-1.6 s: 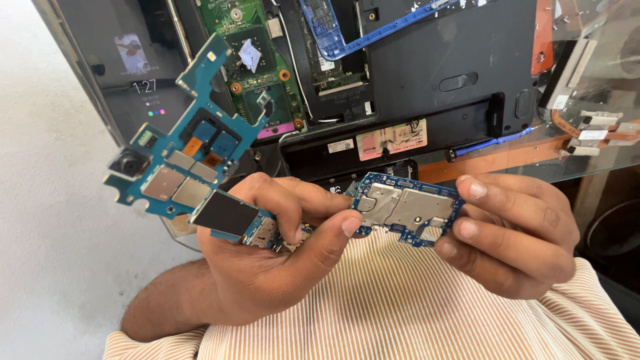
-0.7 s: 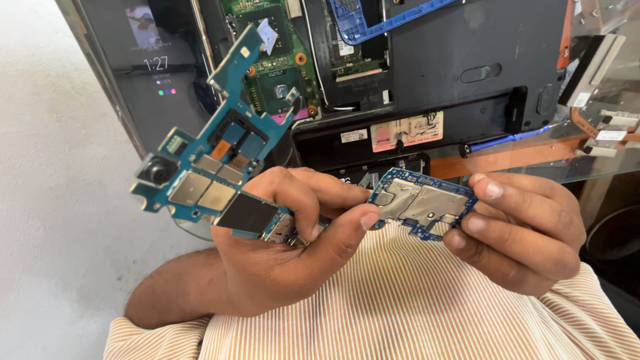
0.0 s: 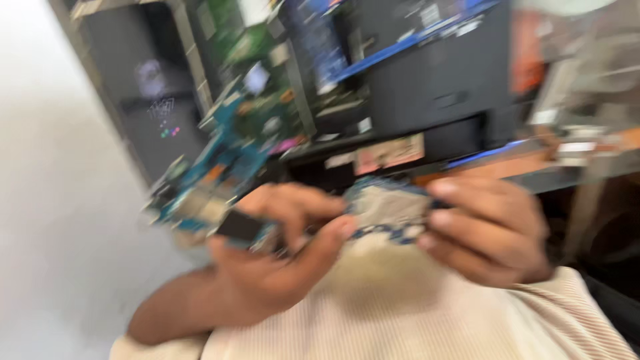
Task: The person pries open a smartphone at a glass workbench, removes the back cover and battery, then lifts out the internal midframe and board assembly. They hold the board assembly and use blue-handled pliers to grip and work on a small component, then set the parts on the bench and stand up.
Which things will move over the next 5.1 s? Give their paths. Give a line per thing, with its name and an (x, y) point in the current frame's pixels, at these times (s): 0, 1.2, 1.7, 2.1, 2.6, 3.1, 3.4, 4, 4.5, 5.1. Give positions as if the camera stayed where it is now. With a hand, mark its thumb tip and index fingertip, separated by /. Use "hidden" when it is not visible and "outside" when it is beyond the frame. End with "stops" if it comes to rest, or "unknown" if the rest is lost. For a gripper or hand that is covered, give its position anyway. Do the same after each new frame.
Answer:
long teal phone motherboard: (222, 208) (256, 205) (333, 252) (334, 349) (375, 290) (408, 308) (405, 304) (408, 298) (408, 266) (398, 270)
small blue circuit board with silver shield: (388, 210) (426, 157) outside hidden hidden hidden hidden hidden hidden hidden
left hand: (341, 230)/(296, 233) (332, 220)/(291, 229) (313, 328)/(310, 274) outside/(299, 316) (361, 304)/(350, 271) (373, 316)/(387, 296) (366, 320)/(372, 300) (345, 308)/(324, 306) (347, 321)/(352, 282) (333, 302)/(332, 274)
right hand: (414, 234)/(424, 234) (425, 174)/(483, 148) outside unknown

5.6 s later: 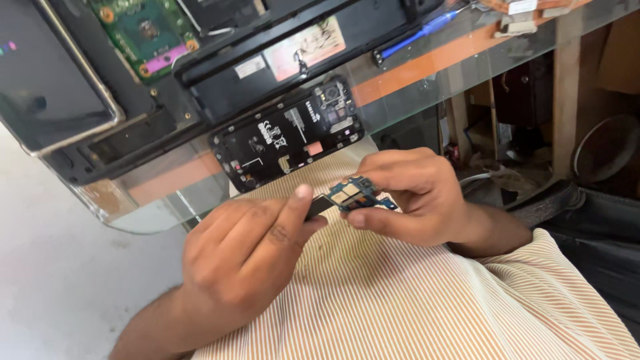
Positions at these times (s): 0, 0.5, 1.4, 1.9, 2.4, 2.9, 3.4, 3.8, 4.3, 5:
long teal phone motherboard: (328, 200) (321, 206) (307, 148) (310, 137) (326, 139) (329, 147) (328, 157) (330, 170) (335, 183) (336, 183)
metal tweezers: hidden hidden hidden hidden (485, 175) (472, 184) (465, 192) (454, 207) (462, 218) (457, 198)
left hand: (319, 222)/(309, 183) (299, 223)/(298, 196) (309, 173)/(319, 151) (319, 167)/(319, 116) (325, 167)/(342, 123) (329, 175)/(343, 134) (335, 182)/(340, 150) (338, 193)/(338, 170) (339, 203)/(340, 179) (342, 206)/(341, 186)

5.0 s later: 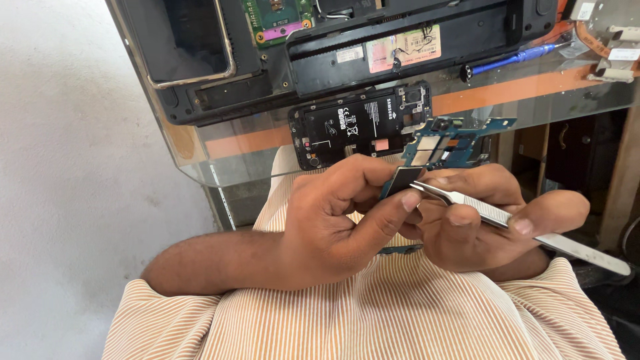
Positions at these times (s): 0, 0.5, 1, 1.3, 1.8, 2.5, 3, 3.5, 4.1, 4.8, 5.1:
long teal phone motherboard: (405, 178) (413, 180) (412, 172) (412, 173) (404, 170) (412, 157) (418, 127) (460, 139) (467, 145) (457, 159) (460, 149)
metal tweezers: (518, 226) (518, 208) (522, 198) (524, 205) (503, 179) (576, 164) (587, 147) (637, 121) (631, 139) (626, 227) (549, 264)
left hand: (407, 200)/(407, 183) (414, 202)/(417, 180) (417, 196)/(417, 149) (420, 197)/(416, 148) (410, 194)/(407, 146) (404, 176)/(403, 132) (401, 144)/(401, 127) (397, 212)/(366, 198) (390, 211)/(372, 206) (431, 170)/(430, 154) (424, 153)/(435, 133)
right hand: (452, 211)/(508, 203) (473, 208)/(485, 188) (498, 196)/(447, 182) (533, 188)/(461, 190) (457, 183)/(499, 167) (472, 154)/(464, 137) (449, 128)/(461, 123) (542, 102)/(527, 103) (544, 124)/(527, 123) (499, 157)/(512, 142) (476, 171)/(498, 151)

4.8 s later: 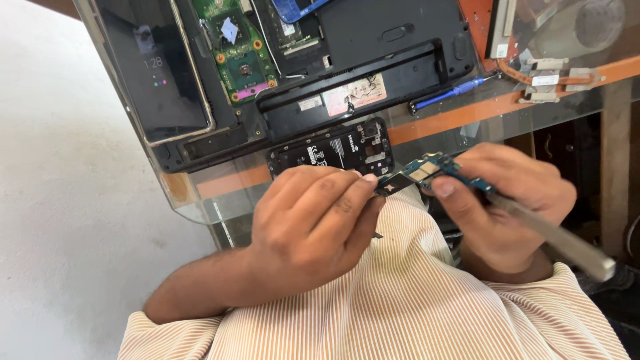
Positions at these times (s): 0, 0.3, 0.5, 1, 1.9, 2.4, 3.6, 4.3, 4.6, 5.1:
long teal phone motherboard: (397, 183) (396, 174) (394, 170) (387, 168) (371, 171) (381, 167) (361, 190) (379, 201) (392, 198) (372, 200)
metal tweezers: (540, 228) (478, 265) (469, 260) (473, 228) (442, 217) (444, 234) (503, 169) (520, 149) (522, 143) (502, 186)
left hand: (375, 194)/(367, 181) (368, 180)/(368, 165) (371, 172)/(371, 160) (369, 174)/(365, 161) (349, 175)/(349, 163) (358, 172)/(353, 159) (338, 188)/(331, 181) (278, 275)/(281, 267) (332, 223)/(339, 205) (358, 217)/(380, 213)
right hand: (434, 178)/(445, 164) (415, 192)/(429, 173) (410, 191)/(428, 172) (412, 183)/(421, 165) (392, 180)/(401, 166) (393, 181)/(412, 165) (392, 173)/(389, 153) (427, 167)/(418, 157) (441, 160)/(431, 157) (405, 192)/(411, 174)

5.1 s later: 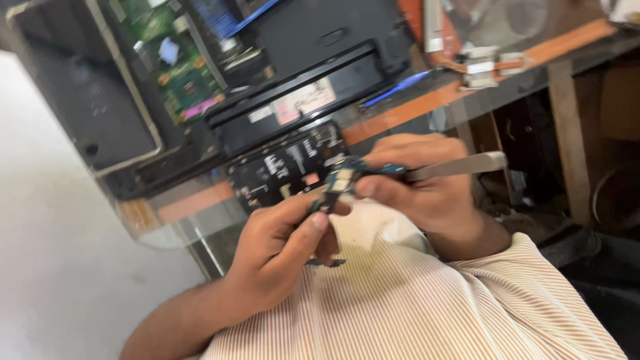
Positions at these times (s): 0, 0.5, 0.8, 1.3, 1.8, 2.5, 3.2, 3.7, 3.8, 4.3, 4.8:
long teal phone motherboard: (330, 198) (297, 197) (244, 183) (203, 177) (230, 149) (260, 222) (296, 272) (451, 139) (485, 128) (561, 133) (521, 204)
metal tweezers: (450, 168) (474, 78) outside outside stops
blue-handled pliers: hidden hidden hidden hidden outside (316, 258) (365, 250) (565, 125) (631, 112) (631, 105) (554, 143)
left hand: (319, 217)/(342, 210) (314, 220)/(318, 205) (214, 183)/(267, 180) (196, 181)/(222, 161) (222, 162)/(244, 133) (266, 231)/(296, 234) (313, 305)/(319, 268) (399, 149)/(464, 127) (413, 140)/(509, 92) (549, 165)/(578, 70) (539, 221)/(538, 125)
right hand: (360, 186)/(364, 168) (502, 83)/(474, 96) (491, 3)/outside outside outside (340, 276)/(346, 282) (366, 268)/(342, 230) (581, 146)/(544, 94) (634, 147)/(622, 78) (590, 146)/(623, 92) (525, 179)/(542, 134)

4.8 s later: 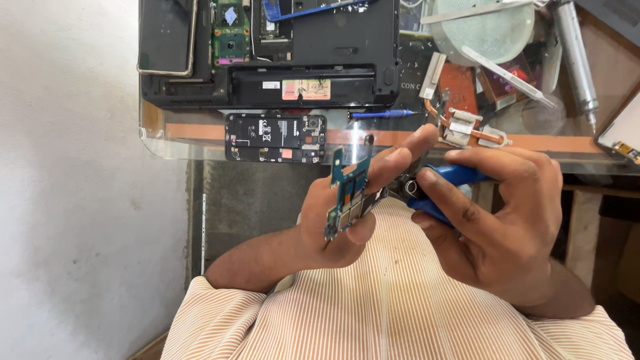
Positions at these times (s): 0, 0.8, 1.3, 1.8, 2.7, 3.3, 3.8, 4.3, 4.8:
long teal phone motherboard: (362, 205) (359, 232) (360, 215) (388, 210) (392, 187) (411, 171) (417, 166) (408, 181) (398, 187)
blue-handled pliers: (435, 188) (427, 226) (435, 233) (447, 260) (458, 232) (466, 225) (447, 214) (450, 224) (452, 209)
left hand: (366, 222)/(401, 149) (350, 255)/(403, 189) (346, 230)/(392, 181) (391, 237)/(415, 189) (386, 182)/(424, 165) (402, 189)/(429, 179) (417, 202)/(432, 146) (405, 217)/(414, 167) (398, 220)/(407, 184)
right hand: (409, 215)/(422, 173) (400, 245)/(411, 211) (414, 248)/(437, 219) (400, 226)/(429, 220) (435, 195)/(453, 188) (415, 193)/(451, 180) (403, 195)/(440, 177) (403, 203)/(435, 193) (403, 200)/(437, 187)

